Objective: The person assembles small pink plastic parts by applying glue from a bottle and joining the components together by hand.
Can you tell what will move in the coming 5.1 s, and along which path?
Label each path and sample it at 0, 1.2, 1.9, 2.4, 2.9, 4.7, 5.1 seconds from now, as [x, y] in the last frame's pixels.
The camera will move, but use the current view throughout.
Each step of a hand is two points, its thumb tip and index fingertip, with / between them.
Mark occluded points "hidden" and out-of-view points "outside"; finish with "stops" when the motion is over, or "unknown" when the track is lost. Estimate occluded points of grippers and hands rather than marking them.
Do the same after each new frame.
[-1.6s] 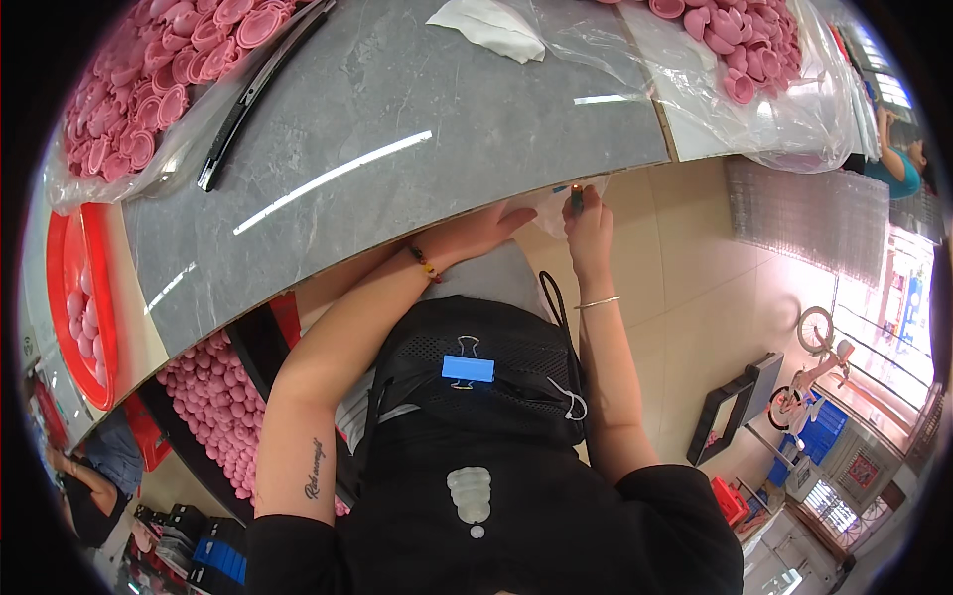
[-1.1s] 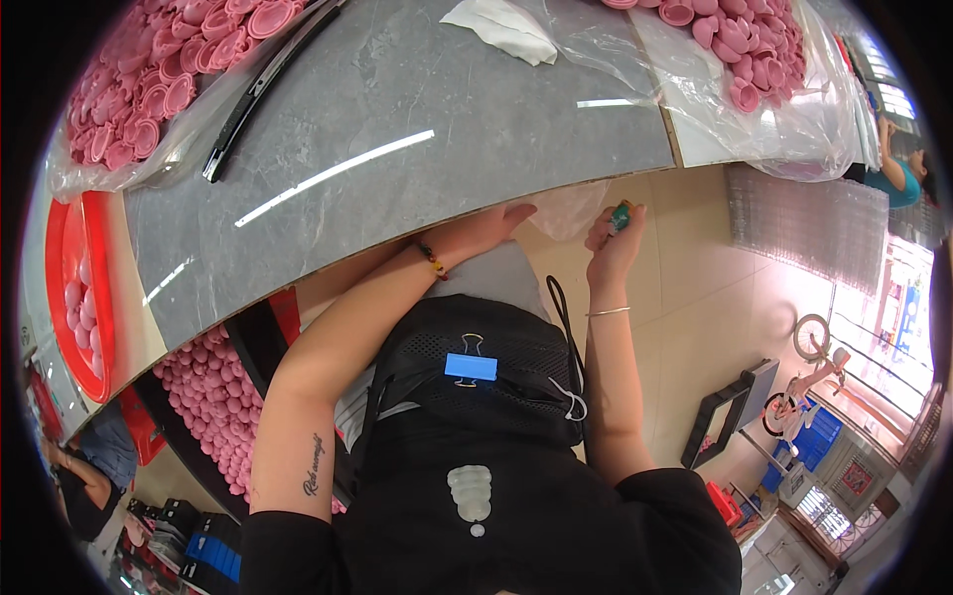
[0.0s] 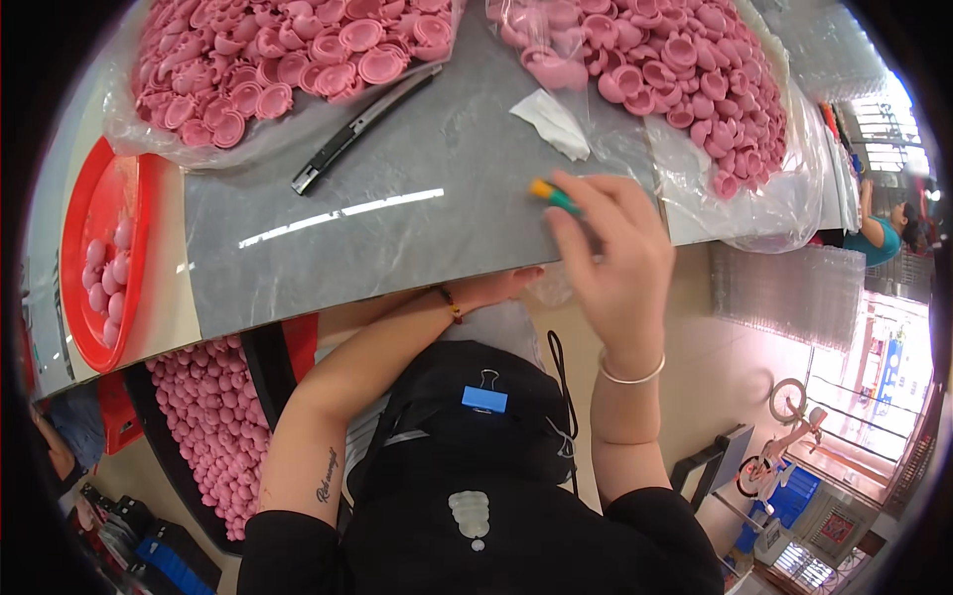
green patterned lighter: [563, 201] [474, 130] stops
glue bottle with blue nozzle: hidden [660, 317] [657, 141] [685, 171] [693, 222] [576, 250] [588, 249]
pink plastic half shell: hidden hidden [254, 149] [357, 218] [349, 248] [436, 226] [437, 225]
left hand: [540, 271]/[541, 252] [571, 320]/[603, 281] [228, 101]/[246, 93] [321, 181]/[338, 151] [378, 222]/[401, 239] [428, 255]/[414, 181] [427, 258]/[415, 180]
right hand: [582, 209]/[581, 168] [660, 311]/[652, 274] [653, 115]/[631, 109] [721, 160]/[665, 134] [745, 236]/[686, 175] [630, 413]/[542, 198] [655, 397]/[552, 198]

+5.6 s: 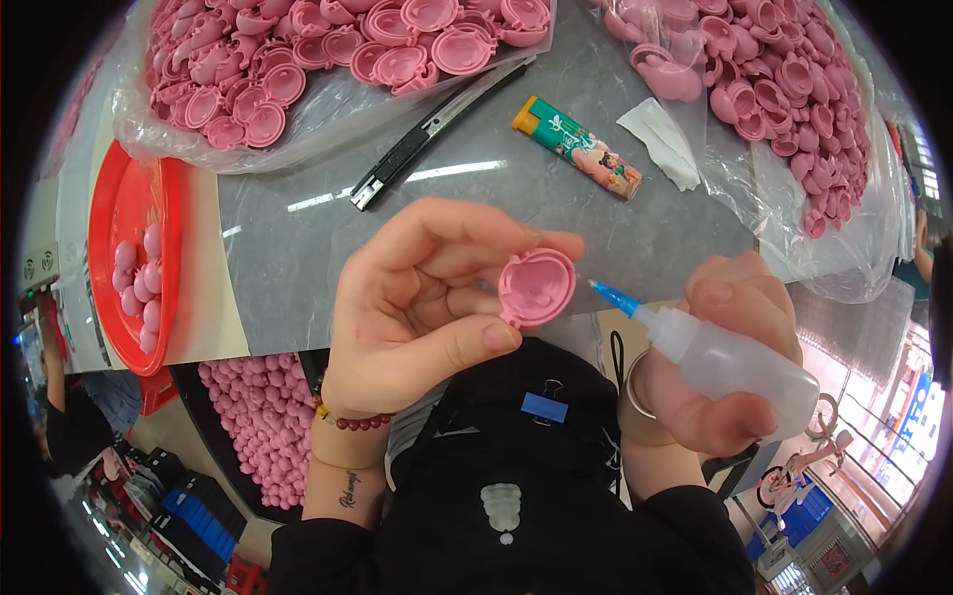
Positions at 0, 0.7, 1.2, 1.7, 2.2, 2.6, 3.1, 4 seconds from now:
glue bottle with blue nozzle: [722, 366] [649, 90] [607, 86] stops
crumpled white tissue: [661, 143] [661, 143] [661, 143] [642, 196] [650, 210] [642, 202] stops
pink plastic half shell: [536, 287] [523, 276] [495, 255] [492, 258] [492, 254] [486, 253] [491, 254] [505, 263]
pink plastic half shell: hidden hidden hidden hidden hidden hidden [767, 138] [732, 192]
left hand: [522, 332]/[495, 217] [506, 325]/[507, 217] [469, 303]/[467, 188] [465, 308]/[465, 189] [470, 302]/[462, 179] [465, 304]/[463, 192] [469, 306]/[462, 179] [495, 319]/[488, 204]
right hand: [738, 487]/[692, 289] [653, 106]/[674, 43] [707, 181]/[689, 129] [688, 262]/[668, 199] [692, 281]/[669, 230] [731, 139]/[746, 99] [748, 135]/[761, 113] [728, 199]/[734, 174]

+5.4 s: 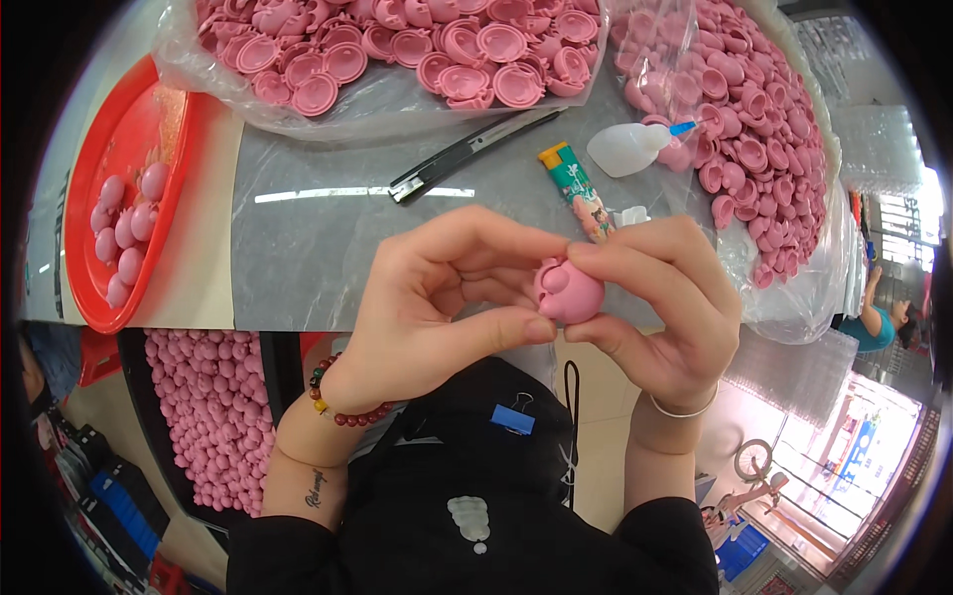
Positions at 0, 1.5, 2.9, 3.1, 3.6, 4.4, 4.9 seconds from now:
glue bottle with blue nozzle: [628, 147] [628, 147] [628, 147] [628, 147] [627, 140] [690, 259] [685, 259]
pink plastic half shell: [552, 287] [479, 296] [533, 373] [508, 374] [462, 370] [148, 118] [148, 118]
pink plastic half shell: [578, 295] [483, 302] [540, 366] [513, 367] [467, 369] [148, 118] [148, 118]
left hand: [545, 322]/[557, 243] [431, 298]/[527, 259] [511, 382]/[560, 318] [507, 428]/[541, 336] [491, 411]/[469, 355] [433, 134]/[438, 80] [376, 67]/[342, 41]
right hand: [563, 342]/[594, 254] [650, 336]/[672, 269] [497, 401]/[546, 315] [515, 413]/[588, 272] [622, 171]/[663, 137] [685, 269]/[684, 230] [680, 273]/[678, 232]

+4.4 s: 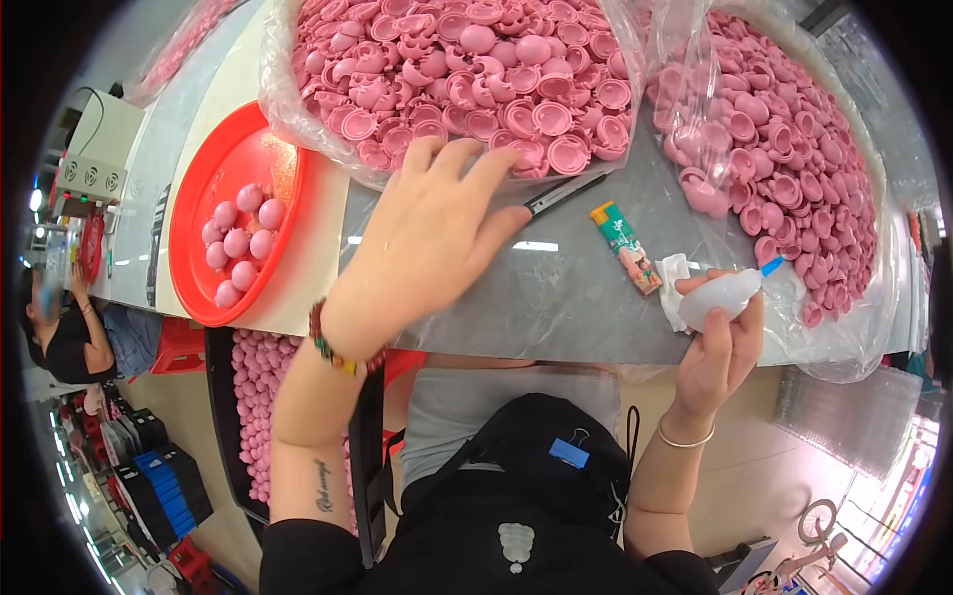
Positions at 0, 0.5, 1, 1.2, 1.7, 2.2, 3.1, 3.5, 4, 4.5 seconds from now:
glue bottle with blue nozzle: [721, 297] [714, 298] [725, 320] [656, 321] [684, 291] [687, 338] [681, 335] [695, 336] [731, 289] [682, 211]
pink plastic half shell: hidden [431, 127] [485, 209] [582, 316] [574, 305] [581, 312] [583, 318] [583, 318] [576, 313] [566, 306]
left hand: [502, 200]/[503, 156] [455, 144]/[426, 121] [500, 224]/[482, 174] [590, 354]/[583, 284] [566, 339]/[571, 262] [572, 345]/[566, 270] [567, 353]/[574, 282] [568, 354]/[576, 285] [565, 352]/[568, 273] [553, 337]/[553, 263]
right hand: [718, 308]/[719, 273] [710, 310]/[712, 274] [726, 335]/[709, 290] [685, 358]/[630, 307] [697, 334]/[679, 259] [701, 504]/[676, 338] [695, 490]/[673, 321] [711, 478]/[677, 333] [763, 387]/[760, 290] [694, 237]/[728, 201]

